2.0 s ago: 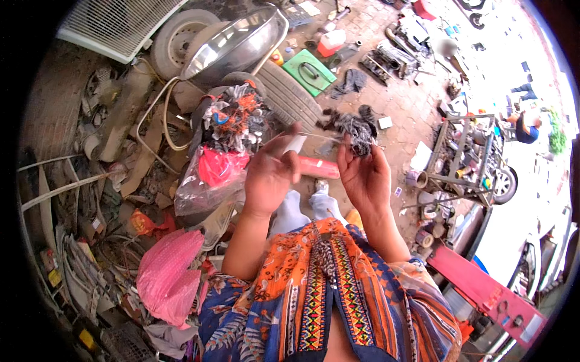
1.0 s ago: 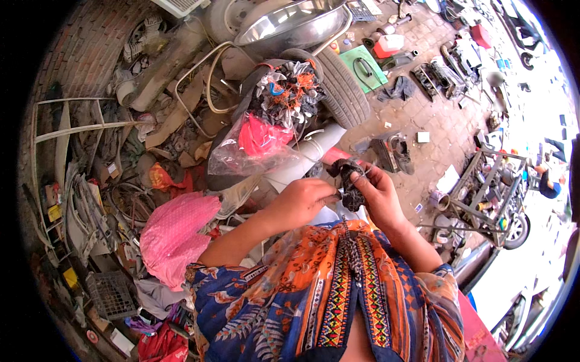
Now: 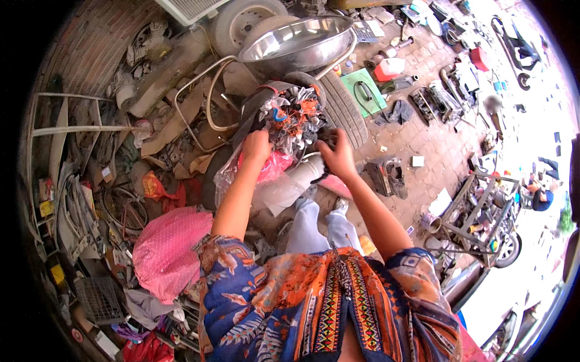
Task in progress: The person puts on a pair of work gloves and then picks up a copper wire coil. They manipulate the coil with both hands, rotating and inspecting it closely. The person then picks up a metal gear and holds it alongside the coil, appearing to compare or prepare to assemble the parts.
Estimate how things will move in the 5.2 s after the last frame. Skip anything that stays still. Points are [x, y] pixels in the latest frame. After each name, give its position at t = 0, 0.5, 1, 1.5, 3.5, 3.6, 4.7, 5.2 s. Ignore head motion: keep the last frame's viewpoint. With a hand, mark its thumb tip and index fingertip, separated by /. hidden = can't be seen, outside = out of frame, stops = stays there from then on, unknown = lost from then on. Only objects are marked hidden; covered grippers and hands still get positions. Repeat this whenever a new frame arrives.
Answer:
grey striped knit work glove: [328, 138] [317, 97] [325, 119] [326, 140] [335, 118] [335, 117] [444, 233] [467, 268]
grey work glove with orange cuff: hidden hidden hidden hidden [307, 131] [307, 131] [434, 222] [466, 252]
bundle of grey and orange gloves: [294, 118] [288, 114] [298, 116] [296, 119] [280, 125] [279, 124] [296, 121] [296, 121]
left hand: [270, 145]/[265, 139] [299, 115]/[300, 100] [297, 132]/[287, 98] [288, 124]/[279, 108] [272, 136]/[263, 125] [273, 138]/[263, 126] [371, 147]/[372, 124] [480, 236]/[483, 230]
right hand: [320, 143]/[331, 134] [309, 98]/[316, 96] [330, 105]/[321, 106] [323, 134]/[325, 140] [343, 101]/[337, 103] [346, 101]/[338, 102] [464, 223]/[457, 218] [479, 265]/[482, 257]

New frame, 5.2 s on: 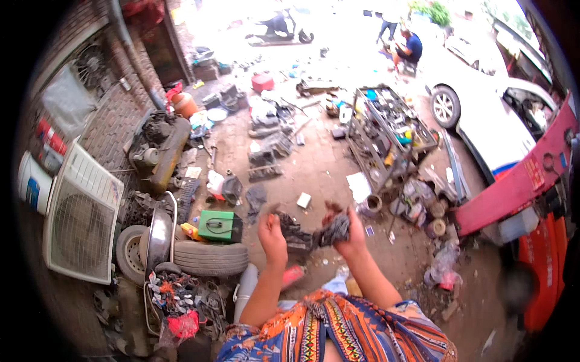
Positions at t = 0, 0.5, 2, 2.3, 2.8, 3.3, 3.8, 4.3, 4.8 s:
grey striped knit work glove: [335, 230] [401, 215] [332, 81] [326, 69] [326, 66] [324, 61] [319, 70] [314, 73] [325, 63]
grey work glove with orange cuff: [297, 235] [388, 221] [337, 86] [331, 78] [327, 75] [326, 69] [317, 77] [305, 72] [313, 65]
left hand: [279, 216]/[279, 207] [393, 219]/[391, 211] [334, 82]/[334, 81] [328, 70]/[327, 72] [325, 67]/[324, 68] [319, 61]/[318, 59] [312, 67]/[310, 68] [318, 71]/[317, 67] [325, 65]/[325, 61]
right hand: [347, 207]/[330, 205] [414, 203]/[402, 195] [337, 84]/[332, 85] [327, 70]/[323, 73] [328, 64]/[329, 66] [328, 61]/[328, 62] [326, 68]/[327, 69] [320, 76]/[318, 77] [331, 65]/[327, 63]

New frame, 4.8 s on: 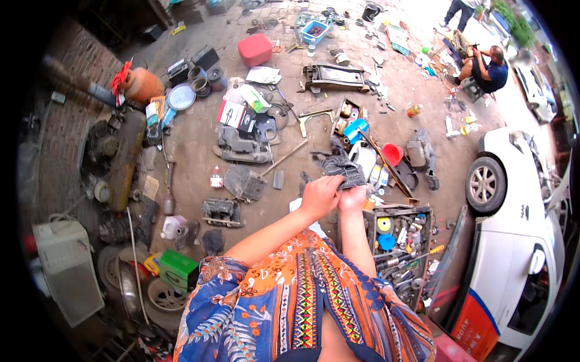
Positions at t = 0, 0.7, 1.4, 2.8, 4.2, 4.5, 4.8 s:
grey striped knit work glove: [343, 170] [371, 111] [346, 11] outside outside outside outside
grey work glove with orange cuff: [306, 181] [328, 115] [299, 21] hidden hidden hidden outside
left hand: [337, 190]/[341, 180] [359, 120]/[365, 104] [331, 22]/[330, 5] outside outside outside outside
right hand: [356, 170]/[348, 163] [381, 109]/[372, 100] [361, 7]/[349, 0] outside outside outside outside

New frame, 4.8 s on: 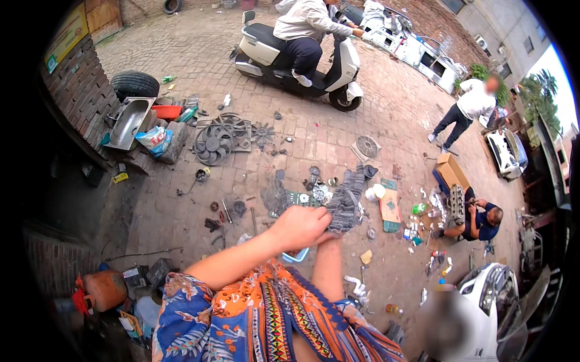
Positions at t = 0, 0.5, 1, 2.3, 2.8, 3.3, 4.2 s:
grey striped knit work glove: [346, 201] [315, 195] [311, 202] [199, 184] [226, 196] [231, 179] [214, 223]
grey work glove with orange cuff: [276, 199] hidden hidden [184, 209] [209, 193] [206, 204] [199, 233]
left hand: [330, 235]/[323, 221] [315, 236]/[302, 231] [298, 220]/[293, 200] [194, 198]/[193, 201] [211, 190]/[212, 194] unknown
right hand: [346, 192]/[336, 180] [319, 178]/[309, 165] [323, 180]/[317, 160] [203, 164]/[211, 166] [220, 184]/[227, 183] [218, 183]/[224, 178] [208, 219]/[212, 203]

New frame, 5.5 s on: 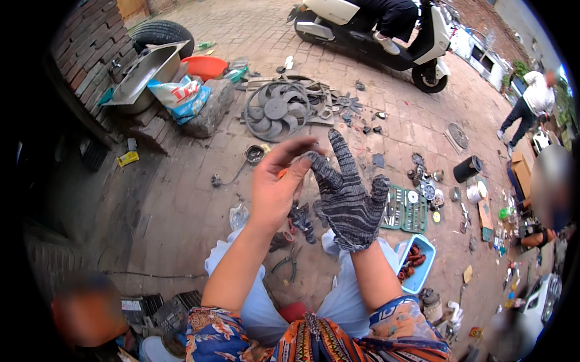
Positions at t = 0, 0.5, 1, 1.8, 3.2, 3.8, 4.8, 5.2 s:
grey striped knit work glove: [348, 199] [351, 196] [346, 198] [334, 191] [358, 174] [376, 176] [343, 204] [353, 197]
grey work glove with orange cuff: [299, 215] hidden hidden hidden hidden hidden [299, 231] [331, 197]
left hand: [307, 158]/[310, 139] [332, 177]/[321, 157] [323, 170]/[324, 134] [315, 151]/[314, 136] [360, 221]/[368, 188] [351, 213]/[351, 178] [313, 173]/[324, 158] [340, 182]/[341, 156]
right hand: [390, 174]/[335, 140] [344, 181]/[334, 160] [322, 179]/[320, 162] [315, 174]/[306, 152] [352, 159]/[359, 137] [367, 155]/[369, 140] [313, 174]/[309, 174] [353, 155]/[332, 149]

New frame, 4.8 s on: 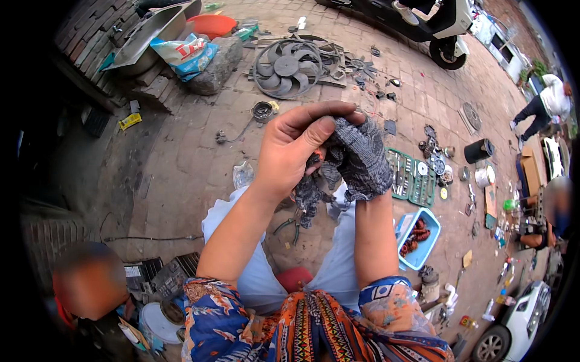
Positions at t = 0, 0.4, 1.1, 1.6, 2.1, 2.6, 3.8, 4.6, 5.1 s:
grey striped knit work glove: [362, 158] [371, 155] [360, 156] [368, 143] [361, 147] [355, 144] [313, 149] [364, 137] [345, 130]
grey work glove with orange cuff: [311, 186] [348, 151] [311, 122] [309, 115] [335, 107] [312, 123] [273, 106] [296, 115] [275, 107]
left hand: [332, 118]/[345, 104] [361, 132]/[362, 106] [301, 102]/[300, 82] [282, 94]/[279, 73] [328, 128]/[317, 84] [301, 116]/[296, 84] [288, 97]/[295, 88] [284, 108]/[311, 95] [250, 92]/[281, 70]
right hand: [330, 121]/[326, 121] [374, 108]/[351, 100] [318, 141]/[312, 125] [341, 107]/[344, 97] [340, 111]/[331, 103] [333, 116]/[324, 108] [284, 132]/[278, 117] [368, 81]/[348, 71] [346, 92]/[340, 79]

